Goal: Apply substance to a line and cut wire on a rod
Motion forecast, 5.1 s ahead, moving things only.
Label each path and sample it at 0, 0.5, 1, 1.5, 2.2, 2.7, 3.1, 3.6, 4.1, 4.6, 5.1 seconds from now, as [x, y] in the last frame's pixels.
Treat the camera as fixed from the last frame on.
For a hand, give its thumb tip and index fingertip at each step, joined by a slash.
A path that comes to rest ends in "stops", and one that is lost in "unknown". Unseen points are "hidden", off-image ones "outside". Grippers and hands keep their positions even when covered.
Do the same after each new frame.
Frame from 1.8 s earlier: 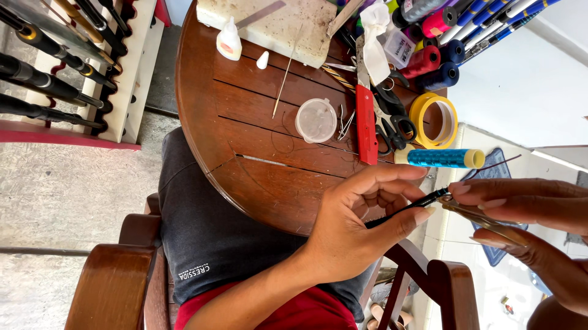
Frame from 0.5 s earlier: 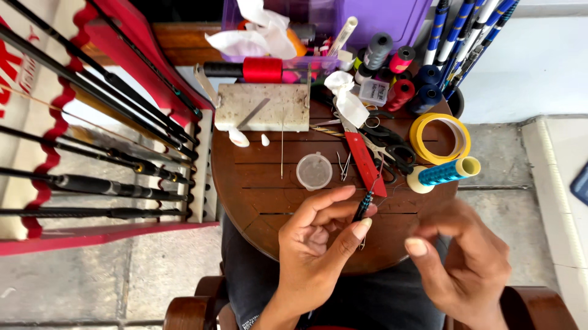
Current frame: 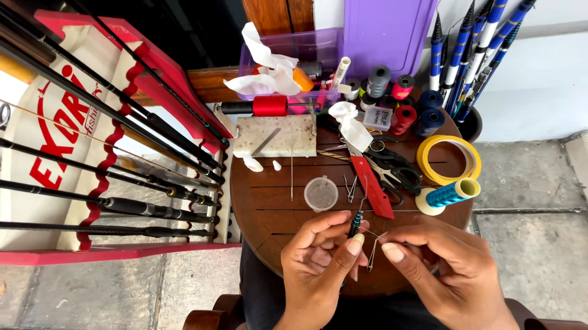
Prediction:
strand of blue thread: [373, 234] [386, 233] [392, 231] [391, 225] [387, 226] [388, 229] [383, 231] [383, 232] [381, 226] [381, 228] [377, 221]
left hand: [357, 245]/[348, 215] [372, 246]/[361, 235] [357, 242]/[360, 231] [366, 237]/[353, 227] [357, 239]/[353, 229] [356, 242]/[363, 231] [367, 249]/[353, 236] [363, 245]/[357, 234] [363, 245]/[353, 230] [364, 244]/[364, 230] [362, 234]/[352, 228]
right hand: [386, 250]/[382, 239] [410, 242]/[412, 240] [424, 233]/[429, 236] [427, 232]/[433, 231] [423, 228]/[429, 225] [418, 230]/[424, 228] [414, 231]/[418, 226] [406, 237]/[407, 233] [408, 227]/[410, 225] [399, 226]/[401, 224] [396, 221]/[398, 219]

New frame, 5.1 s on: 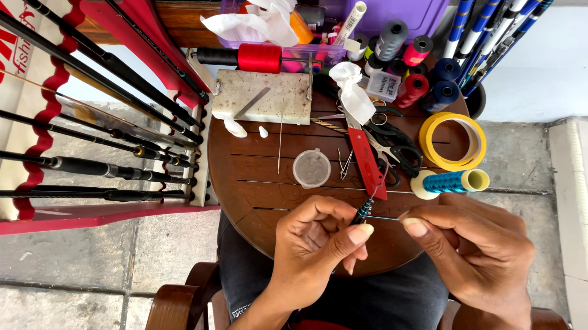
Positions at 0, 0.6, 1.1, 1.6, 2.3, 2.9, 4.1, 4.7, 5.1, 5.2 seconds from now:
dark fishing rod section with blue wrapped tip: [360, 217] [354, 200] [360, 197] [354, 195] [359, 201] [366, 202] [359, 197] [331, 181] [340, 180] [335, 180]
strand of blue thread: [384, 218] [378, 198] [380, 195] [376, 197] [381, 200] [386, 200] [388, 192] [376, 177] [388, 178] [384, 178]
left hand: [365, 231]/[352, 223] [357, 213]/[348, 204] [368, 211]/[357, 198] [368, 212]/[348, 198] [366, 215]/[357, 204] [376, 217]/[373, 202] [378, 198]/[379, 194] [348, 179]/[348, 178] [359, 182]/[356, 177] [353, 182]/[352, 178]
right hand: [409, 220]/[409, 217] [399, 196]/[398, 191] [396, 193]/[396, 187] [400, 202]/[401, 197] [402, 198]/[404, 196] [400, 199]/[403, 197] [394, 200]/[394, 197] [405, 215]/[414, 209] [430, 179]/[475, 166] [433, 178]/[456, 166]

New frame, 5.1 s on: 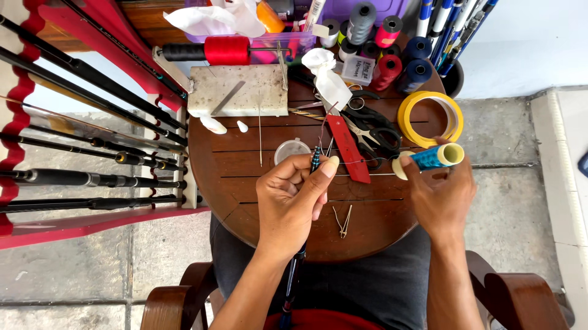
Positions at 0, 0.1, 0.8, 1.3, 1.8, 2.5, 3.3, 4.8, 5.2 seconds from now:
dark fishing rod section with blue wrapped tip: [314, 167] [308, 168] [311, 170] [304, 171] [225, 183] [178, 210] [183, 217] [214, 207] [215, 207]
thin applicator stick: [260, 138] [260, 138] [260, 138] [260, 138] [260, 138] [260, 138] [255, 152] [314, 171] [318, 168]
strand of blue thread: [364, 161] [360, 162] [368, 157] [377, 161] [264, 173] [231, 205] [215, 213] [255, 204] [257, 206]
left hand: [332, 167]/[330, 162] [326, 168]/[326, 164] [328, 169]/[329, 170] [321, 169]/[322, 168] [242, 176]/[244, 177] [195, 208]/[198, 202] [194, 217]/[204, 207] [230, 206]/[233, 202] [230, 206]/[234, 199]
right hand: [407, 159]/[450, 142] [411, 158]/[432, 144] [434, 125]/[501, 97] [483, 113]/[524, 96] [533, 170]/[566, 148] [260, 129]/[259, 123] [228, 149]/[245, 141] [311, 174]/[312, 174] [314, 174]/[315, 171]

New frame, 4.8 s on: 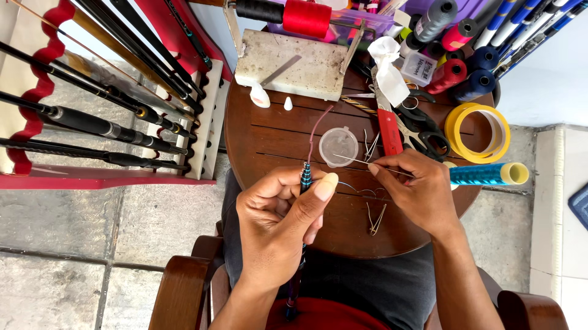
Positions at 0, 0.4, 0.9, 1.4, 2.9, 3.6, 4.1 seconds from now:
dark fishing rod section with blue wrapped tip: [305, 184] [307, 184] [337, 191] [349, 199] [315, 194] [314, 186] [331, 189]
thin applicator stick: [366, 163] [373, 161] [451, 210] [428, 216] [412, 142] [371, 164] [396, 157]
strand of blue thread: [354, 188] [358, 191] [396, 209] hidden [372, 193] hidden hidden
left hand: [327, 186]/[325, 182] [329, 185]/[329, 179] [358, 193]/[359, 183] [371, 199]/[370, 189] [341, 192]/[334, 178] [335, 183]/[333, 174] [351, 188]/[349, 181]
right hand: [372, 166]/[373, 166] [380, 167]/[380, 164] [460, 222]/[485, 215] [436, 230]/[467, 221] [426, 156]/[436, 152] [370, 168]/[369, 161] [401, 167]/[402, 162]

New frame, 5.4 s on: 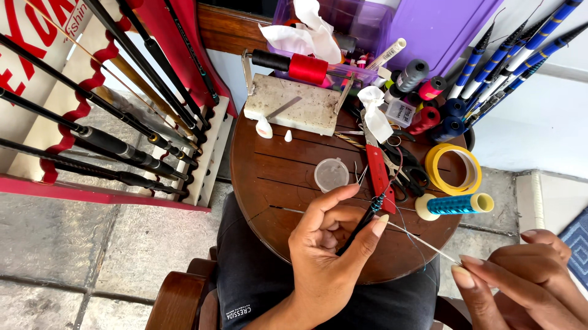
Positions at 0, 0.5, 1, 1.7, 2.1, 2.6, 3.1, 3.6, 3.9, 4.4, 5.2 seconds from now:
dark fishing rod section with blue wrapped tip: [369, 213] [369, 214] [370, 213] [346, 199] [321, 193] [312, 188] [406, 238] [374, 232] [343, 207] [346, 187] [396, 218]
metal nail clipper: [364, 245] [364, 245] [364, 245] [364, 245] [364, 245] [364, 245] [364, 245] [364, 245] [364, 245] [364, 245] [447, 277]
thin applicator stick: [432, 248] [428, 242] [428, 241] [549, 229] [551, 223] [386, 292] [305, 164] [301, 145] stops
strand of blue thread: [409, 237] [405, 238] [406, 238] [379, 192] [369, 190] [357, 188] hidden hidden hidden [373, 179] [418, 219]
left hand: [381, 225]/[358, 187] [381, 225]/[358, 194] [382, 224]/[359, 194] [353, 216]/[339, 185] [327, 206]/[317, 177] [320, 202]/[307, 173] [412, 249]/[401, 215] [378, 244]/[371, 210] [353, 224]/[344, 192] [344, 201]/[342, 175] [415, 229]/[406, 193]
right hand: [459, 262]/[470, 261] [446, 255]/[458, 254] [443, 252]/[458, 251] [567, 248]/[538, 240] outside/[570, 223] [395, 270]/[393, 270] [302, 176]/[306, 183] [297, 148]/[308, 148] [300, 160]/[313, 169] [365, 243]/[378, 235] [453, 293]/[442, 284]

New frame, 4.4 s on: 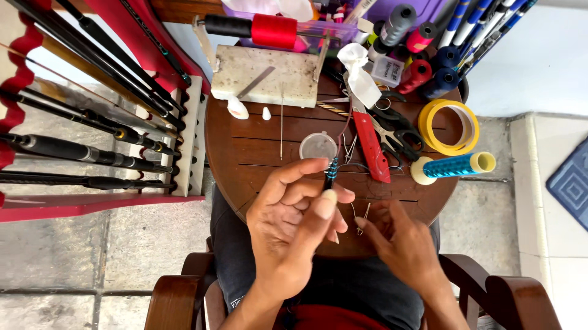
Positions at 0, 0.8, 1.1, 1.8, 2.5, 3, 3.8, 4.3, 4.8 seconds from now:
dark fishing rod section with blue wrapped tip: [329, 179] [390, 206] [397, 215] [379, 221] [386, 201] [380, 176] [380, 171] [335, 167] [370, 184]
metal nail clipper: [360, 220] [452, 259] [513, 242] [463, 241] [437, 221] [422, 193] [438, 189] [367, 210] [401, 225]
strand of blue thread: [360, 166] [416, 204] [422, 217] hidden hidden hidden hidden hidden hidden
left hand: [328, 198]/[324, 164] [413, 218]/[400, 173] [431, 237]/[424, 213] [407, 240]/[408, 230] [409, 223]/[401, 216] [401, 197]/[393, 193] [403, 186]/[398, 183] [366, 170]/[362, 171] [407, 188]/[406, 188]
right hand: [361, 222]/[374, 211] [459, 276]/[447, 266] [522, 267]/[565, 214] [455, 274]/[525, 250] [427, 252]/[490, 230] [417, 219]/[466, 195] [427, 211]/[480, 191] [360, 214]/[375, 214] [426, 208]/[393, 167]

